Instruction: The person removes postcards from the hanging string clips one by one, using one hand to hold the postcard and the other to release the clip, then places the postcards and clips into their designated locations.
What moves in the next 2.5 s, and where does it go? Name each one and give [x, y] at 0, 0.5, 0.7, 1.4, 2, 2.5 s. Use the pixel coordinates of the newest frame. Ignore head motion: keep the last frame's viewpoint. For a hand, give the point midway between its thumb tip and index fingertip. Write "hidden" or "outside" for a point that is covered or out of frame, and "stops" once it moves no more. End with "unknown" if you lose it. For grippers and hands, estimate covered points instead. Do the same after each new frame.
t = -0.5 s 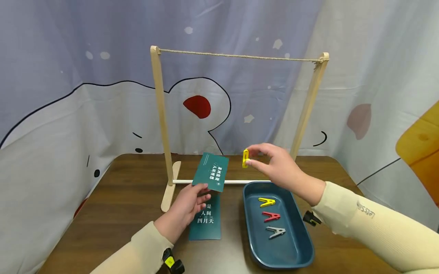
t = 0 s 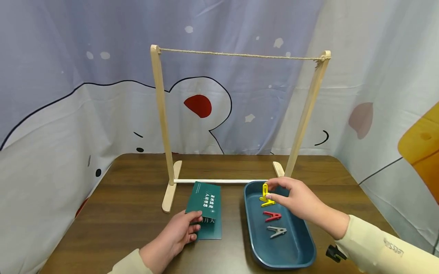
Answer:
green postcard with white text: [204, 202] [204, 215] [205, 218] stops
yellow clothespin: [265, 191] [271, 209] [272, 216] [279, 235] [280, 246] hidden
left hand: [199, 210] [198, 231] [194, 239] [204, 230] [209, 231] unknown
right hand: [263, 191] [267, 208] [267, 215] [272, 236] [274, 249] unknown

